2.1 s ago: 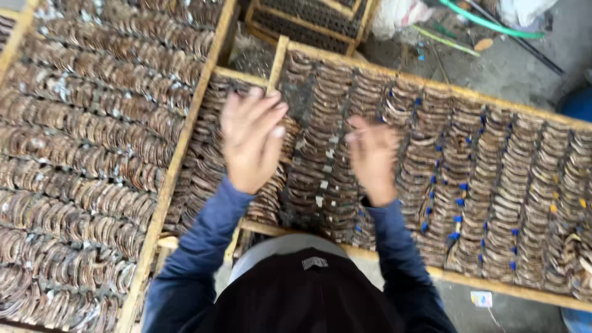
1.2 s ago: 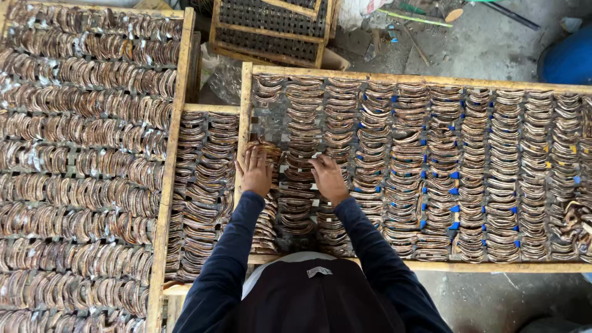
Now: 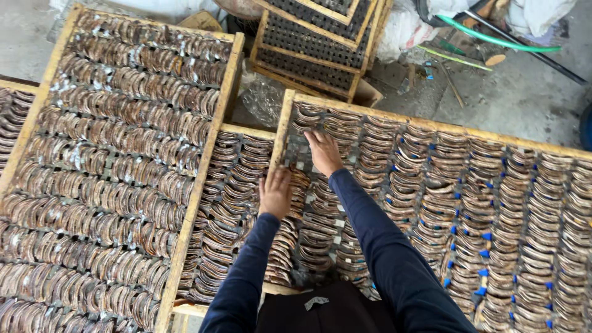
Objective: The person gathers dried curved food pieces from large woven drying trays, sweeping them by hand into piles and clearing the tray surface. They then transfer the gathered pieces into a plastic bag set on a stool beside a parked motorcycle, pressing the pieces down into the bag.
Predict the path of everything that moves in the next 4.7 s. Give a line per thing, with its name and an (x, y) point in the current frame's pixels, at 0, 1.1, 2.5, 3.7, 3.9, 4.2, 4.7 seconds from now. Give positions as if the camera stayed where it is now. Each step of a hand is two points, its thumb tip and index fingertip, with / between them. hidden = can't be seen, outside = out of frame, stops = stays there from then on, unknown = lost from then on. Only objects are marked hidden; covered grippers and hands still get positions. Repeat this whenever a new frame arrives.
small bunch of dried curved slices: (306, 117) (298, 124) (310, 118) (291, 113) (287, 117) (298, 123) (287, 230)
left hand: (293, 184)/(289, 167) (277, 219)/(276, 209) (262, 235)/(260, 225) (260, 235)/(259, 226) (258, 235)/(257, 226) (255, 235)/(255, 226) (290, 236)/(296, 226)
right hand: (312, 145)/(306, 130) (299, 132)/(301, 123) (312, 120)/(310, 110) (293, 109)/(294, 101) (291, 111)/(291, 104) (308, 118)/(305, 113) (290, 246)/(290, 231)

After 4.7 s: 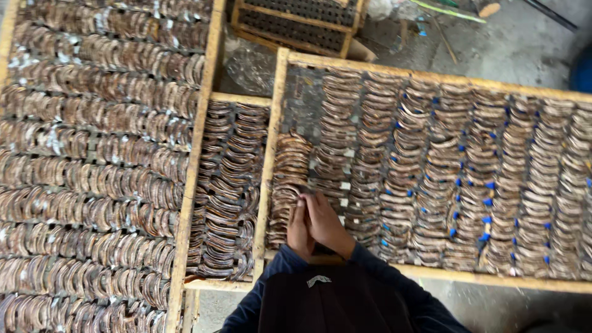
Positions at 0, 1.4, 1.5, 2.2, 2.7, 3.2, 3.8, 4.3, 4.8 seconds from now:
bunch of dried curved slices: (333, 153) (334, 212) (330, 211) (325, 205) (327, 206) (327, 192) (329, 144) (329, 129) (329, 138)
left hand: (300, 203)/(305, 193) (308, 226)/(311, 220) (309, 223)/(312, 217) (312, 207)/(314, 203) (318, 221)/(318, 208) (320, 212)/(320, 191) (319, 124)/(322, 110) (325, 101)/(329, 83) (327, 111)/(330, 104)
right hand: (302, 212)/(300, 197) (328, 235)/(324, 223) (328, 232)/(327, 223) (330, 206)/(330, 203) (328, 222)/(327, 207) (320, 215)/(323, 186) (345, 110)/(349, 91) (338, 101)/(343, 82) (333, 116)/(337, 96)

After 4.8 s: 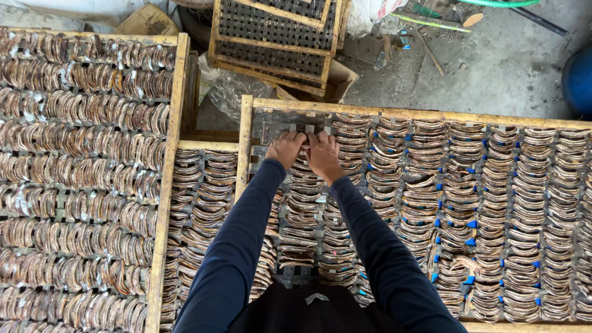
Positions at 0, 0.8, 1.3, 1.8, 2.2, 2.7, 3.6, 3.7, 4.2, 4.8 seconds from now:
bunch of dried curved slices: (304, 171) (303, 201) (301, 223) (298, 231) (297, 256) (297, 277) (466, 242) (479, 236) (465, 235) (481, 258)
left hand: (301, 143)/(304, 136) (303, 186)/(306, 167) (298, 214)/(300, 194) (302, 244)/(296, 213) (298, 267)/(297, 231) (294, 263)/(295, 251) (327, 237)/(324, 227) (326, 237)/(324, 230) (337, 249)/(331, 240) (327, 155)/(328, 138)
right hand: (307, 150)/(309, 129) (306, 188)/(306, 165) (302, 215)/(302, 191) (303, 236)/(302, 210) (302, 258)/(301, 237) (303, 266)/(301, 256) (445, 246)/(454, 228) (457, 241)/(471, 225) (453, 238)/(471, 210) (365, 161)/(372, 139)

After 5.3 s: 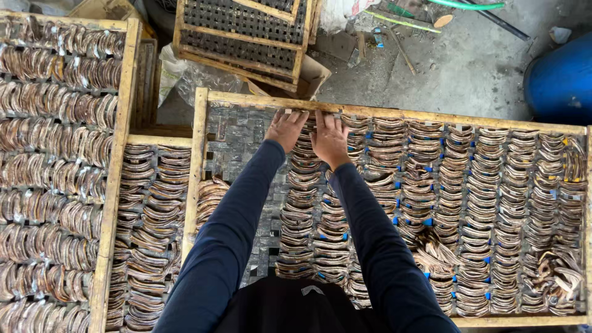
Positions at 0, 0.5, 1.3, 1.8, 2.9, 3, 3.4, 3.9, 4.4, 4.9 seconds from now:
bunch of dried curved slices: (301, 190) (301, 190) (298, 207) (298, 214) (296, 251) (294, 255) (290, 260) (292, 280) (297, 302) (295, 298)
left hand: (296, 129)/(309, 107) (304, 123)/(312, 111) (294, 160)/(302, 149) (291, 185)/(295, 172) (297, 230)/(294, 200) (297, 229)/(295, 203) (290, 254)/(285, 224) (293, 272)/(291, 244) (301, 288)/(296, 266) (296, 284)/(295, 268)
right hand: (311, 134)/(318, 108) (312, 132)/(315, 111) (307, 165)/(309, 153) (296, 192)/(304, 169) (293, 226)/(298, 197) (291, 226)/(296, 203) (291, 249)/(289, 224) (297, 270)/(296, 242) (301, 289)/(301, 269) (298, 287)/(300, 270)

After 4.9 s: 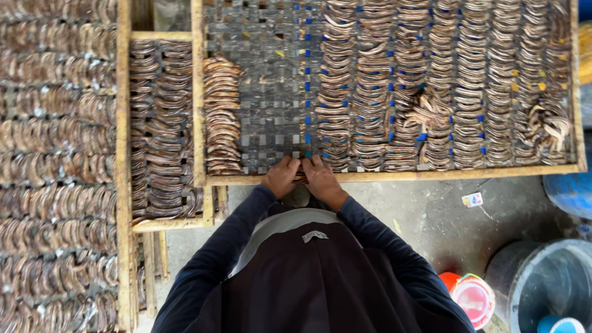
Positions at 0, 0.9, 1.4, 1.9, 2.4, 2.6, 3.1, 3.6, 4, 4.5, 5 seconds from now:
bunch of dried curved slices: (301, 173) (448, 92) (431, 104) stops
bunch of dried curved slices: (336, 83) (336, 83) (336, 83) (334, 65) (333, 75) (330, 75) (328, 87) (331, 60) (330, 55) (329, 77) (329, 100)
left hand: (302, 180)/(299, 163) (436, 95)/(446, 78) (395, 88)/(392, 50) (329, 25)/outside (333, 26)/(334, 18) (327, 46)/(330, 37) (323, 64)/(325, 49) (321, 68)/(320, 18) (325, 50)/(327, 22) (326, 68)/(325, 47) (327, 97)/(325, 73)
right hand: (304, 181)/(304, 162) (430, 104)/(444, 76) (420, 99)/(433, 73) (328, 26)/outside (331, 35)/(331, 13) (328, 56)/(332, 34) (325, 68)/(326, 48) (318, 62)/(329, 16) (324, 64)/(322, 27) (323, 72)/(322, 57) (326, 99)/(327, 70)

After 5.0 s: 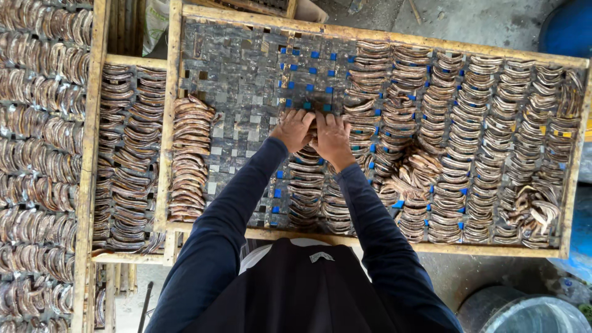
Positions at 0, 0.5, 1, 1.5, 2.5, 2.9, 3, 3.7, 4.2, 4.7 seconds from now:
bunch of dried curved slices: (310, 150) (311, 172) (305, 169) (298, 185) (297, 206) (301, 207) (303, 205) (402, 160) (401, 157) (396, 158)
left hand: (314, 136)/(314, 111) (309, 165)/(314, 146) (304, 175)/(306, 147) (300, 196)/(299, 165) (300, 214)/(297, 194) (304, 218)/(301, 195) (303, 214)/(303, 193) (390, 166)/(406, 139) (372, 187)/(373, 167) (365, 177)/(365, 168)
right hand: (312, 139)/(317, 109) (306, 169)/(316, 136) (301, 177)/(305, 149) (297, 189)/(299, 158) (302, 216)/(303, 198) (299, 217)/(306, 199) (304, 213)/(306, 196) (398, 170)/(408, 144) (394, 176)/(414, 144) (391, 171)/(406, 146)

